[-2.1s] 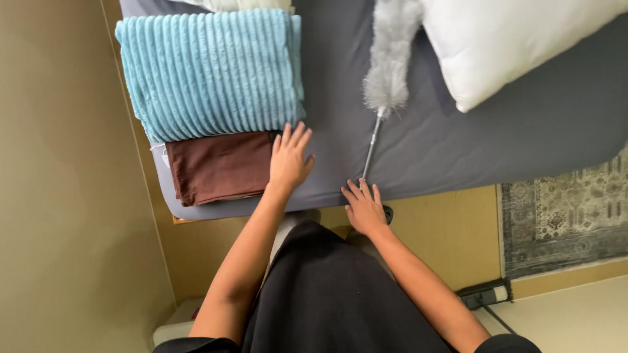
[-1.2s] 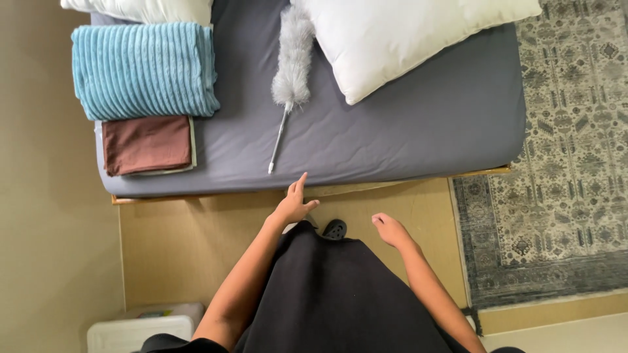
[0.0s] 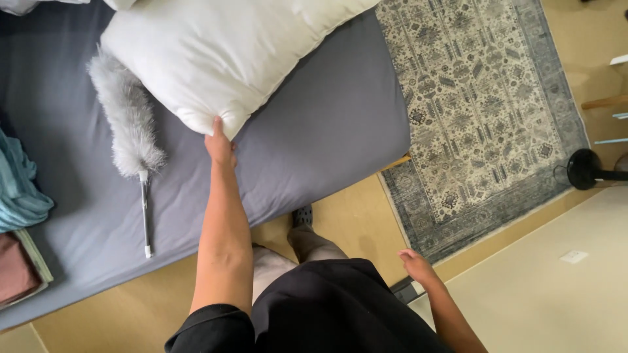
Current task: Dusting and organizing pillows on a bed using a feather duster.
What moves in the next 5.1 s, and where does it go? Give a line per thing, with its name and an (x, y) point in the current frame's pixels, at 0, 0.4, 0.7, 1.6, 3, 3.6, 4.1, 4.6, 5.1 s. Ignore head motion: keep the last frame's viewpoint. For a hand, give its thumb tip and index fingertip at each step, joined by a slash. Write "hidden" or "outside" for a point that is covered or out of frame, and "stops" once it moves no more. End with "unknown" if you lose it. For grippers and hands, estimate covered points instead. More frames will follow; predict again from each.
plain white pillow: (240, 39) (283, 76) (263, 158) (212, 110) (255, 145) stops
gray feather duster: (134, 142) (134, 142) (134, 142) (134, 142) (74, 147) (281, 104) (381, 98) (378, 111) (389, 158)
left hand: (217, 117)/(221, 119) (251, 176)/(258, 173) (202, 270)/(213, 264) (96, 251)/(97, 209) (161, 265)/(181, 277) (263, 224)/(252, 192) (261, 220)/(255, 182) stops
right hand: (401, 254)/(399, 253) (357, 206)/(352, 206) (303, 201)/(303, 199) (269, 189)/(294, 158) (172, 263)/(173, 238) (329, 175)/(327, 179) (397, 162)/(398, 169) (401, 176)/(399, 186) (392, 223)/(390, 233)

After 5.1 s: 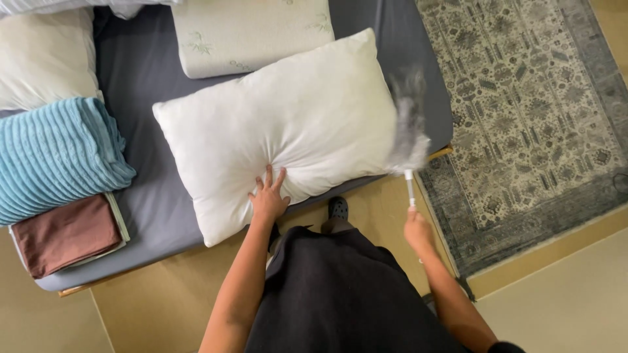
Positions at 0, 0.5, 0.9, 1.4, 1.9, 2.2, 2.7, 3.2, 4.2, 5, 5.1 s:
gray feather duster: (409, 149) (393, 147) (429, 121) (407, 107) (327, 111) (322, 119) (224, 157) (436, 94) (208, 223) (271, 190) (309, 168)
left hand: (287, 200)/(283, 166) (285, 200)/(280, 166) (284, 200)/(278, 165) (287, 200)/(282, 165) (287, 199)/(283, 165) (284, 201)/(278, 165) (278, 209)/(271, 175) (208, 219)/(203, 232) (174, 207)/(201, 193) (201, 221)/(182, 229) (213, 213)/(188, 209)
right hand: (411, 206)/(410, 219) (396, 216)/(398, 225) (395, 199)/(390, 213) (398, 187)/(388, 199) (347, 182)/(346, 201) (368, 172)/(366, 171) (309, 186)/(319, 188) (408, 169)/(401, 181) (302, 227)/(312, 228) (341, 218)/(350, 224) (368, 214)/(375, 219)

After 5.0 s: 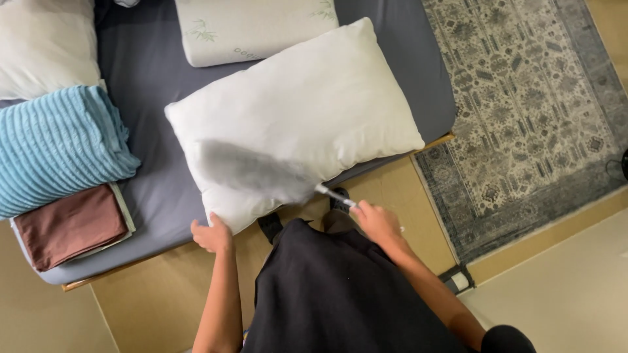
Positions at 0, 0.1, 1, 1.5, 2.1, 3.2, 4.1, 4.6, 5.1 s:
plain white pillow: (292, 120) (289, 118) (305, 126) (305, 126) (305, 123) (303, 131) (297, 129) (297, 129) (295, 120)
gray feather duster: (285, 179) (321, 157) (453, 151) (353, 156) (300, 174) (333, 109) (421, 86) (311, 159) (425, 128)
left hand: (212, 213)/(193, 223) (226, 205)/(200, 201) (310, 181)/(297, 145) (321, 186)/(324, 157) (215, 200)/(229, 195) (216, 211)/(222, 213) (246, 180)/(233, 161) (274, 193)/(250, 169) (221, 195)/(238, 193)
right hand: (355, 205)/(363, 212) (381, 201)/(387, 207) (453, 207)/(449, 219) (405, 204)/(408, 214) (354, 222)/(359, 229) (378, 155)/(382, 175) (424, 135)/(426, 128) (373, 189)/(377, 197) (415, 201)/(414, 211)

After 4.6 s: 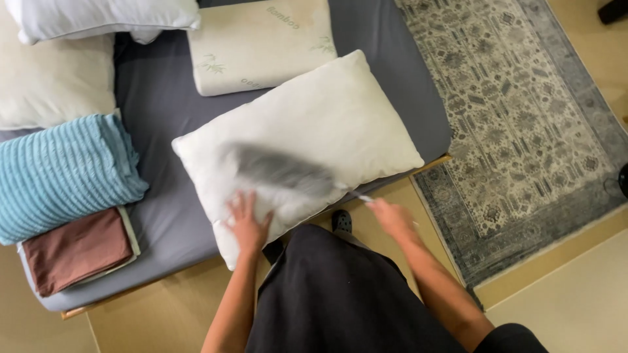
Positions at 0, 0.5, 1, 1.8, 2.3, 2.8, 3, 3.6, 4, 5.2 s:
plain white pillow: (296, 152) (292, 142) (297, 138) (285, 143) (285, 149) (284, 153) (282, 155) (278, 156) (283, 155) (285, 152)
gray feather duster: (309, 178) (417, 146) (426, 142) (391, 136) (258, 176) (216, 200) (169, 205) (175, 150) (223, 63) (392, 46)
left hand: (274, 214)/(251, 191) (223, 217)/(239, 215) (205, 212)/(220, 196) (183, 225)/(202, 207) (199, 251)/(214, 247) (210, 252)/(220, 252) (202, 257)/(214, 250) (200, 266)/(211, 250) (214, 264)/(219, 260) (265, 237)/(245, 204)
right hand: (371, 206)/(375, 213) (412, 215)/(412, 225) (440, 203)/(436, 217) (409, 196)/(408, 208) (321, 199)/(322, 208) (278, 185)/(301, 186) (255, 221)/(275, 225) (252, 166)/(268, 173) (255, 143)/(267, 155) (382, 132)/(377, 156)

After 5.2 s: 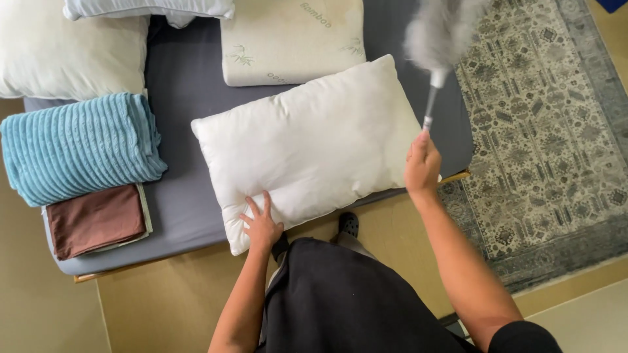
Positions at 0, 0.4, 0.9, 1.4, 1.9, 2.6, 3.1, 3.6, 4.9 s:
plain white pillow: (309, 147) (309, 147) (309, 147) (309, 147) (308, 140) (306, 139) (309, 143) (309, 152) (291, 148)
gray feather duster: (440, 49) (454, 58) (562, 76) (415, 157) (412, 191) (413, 165) (230, 227) (383, 126) (214, 135)
left hand: (281, 227)/(266, 192) (280, 226)/(265, 191) (280, 225)/(265, 190) (282, 225)/(264, 190) (249, 219)/(239, 226) (206, 200)/(229, 183) (209, 222)/(226, 217) (241, 224)/(220, 209) (213, 231)/(213, 222)
right hand: (416, 137)/(407, 161) (437, 144)/(429, 159) (473, 152)/(456, 171) (415, 231)/(418, 243) (412, 254)/(408, 266) (425, 231)/(423, 244) (315, 229)/(325, 231) (389, 202)/(388, 210) (284, 167)/(279, 158)

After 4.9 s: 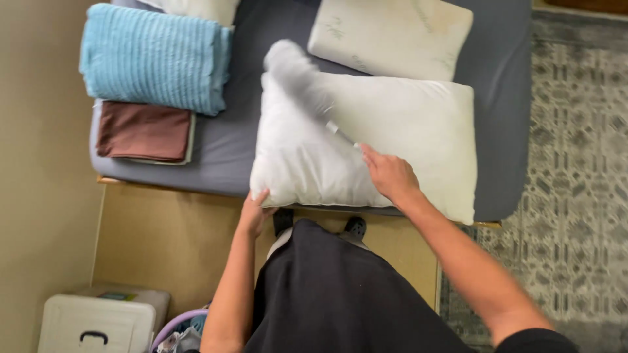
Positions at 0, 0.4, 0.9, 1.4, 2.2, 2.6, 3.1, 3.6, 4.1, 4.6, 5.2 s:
plain white pillow: (366, 142) (364, 143) (373, 146) (382, 137) (380, 146) (382, 140) (393, 131) (380, 105) (362, 130) (365, 130) (359, 136)
gray feather duster: (314, 103) (314, 57) (506, 142) (339, 176) (432, 173) (430, 179) (352, 160) (511, 201) (493, 169) (514, 187) (520, 162)
left hand: (265, 189)/(264, 180) (260, 204)/(249, 187) (295, 185)/(268, 163) (293, 160)/(300, 166) (305, 187)/(307, 187) (320, 164)/(335, 174) (353, 148)/(369, 158) (330, 128)/(343, 131) (369, 156)/(366, 161) (366, 167)/(360, 176) (380, 202)/(407, 179)
right hand: (366, 160)/(362, 149) (363, 124)/(361, 115) (505, 204)/(507, 202) (382, 246)/(385, 247) (418, 237)/(413, 246) (431, 248)/(426, 257) (399, 234)/(399, 243) (467, 254)/(453, 262) (483, 238)/(469, 252) (493, 247)/(476, 263) (469, 218)/(452, 227)

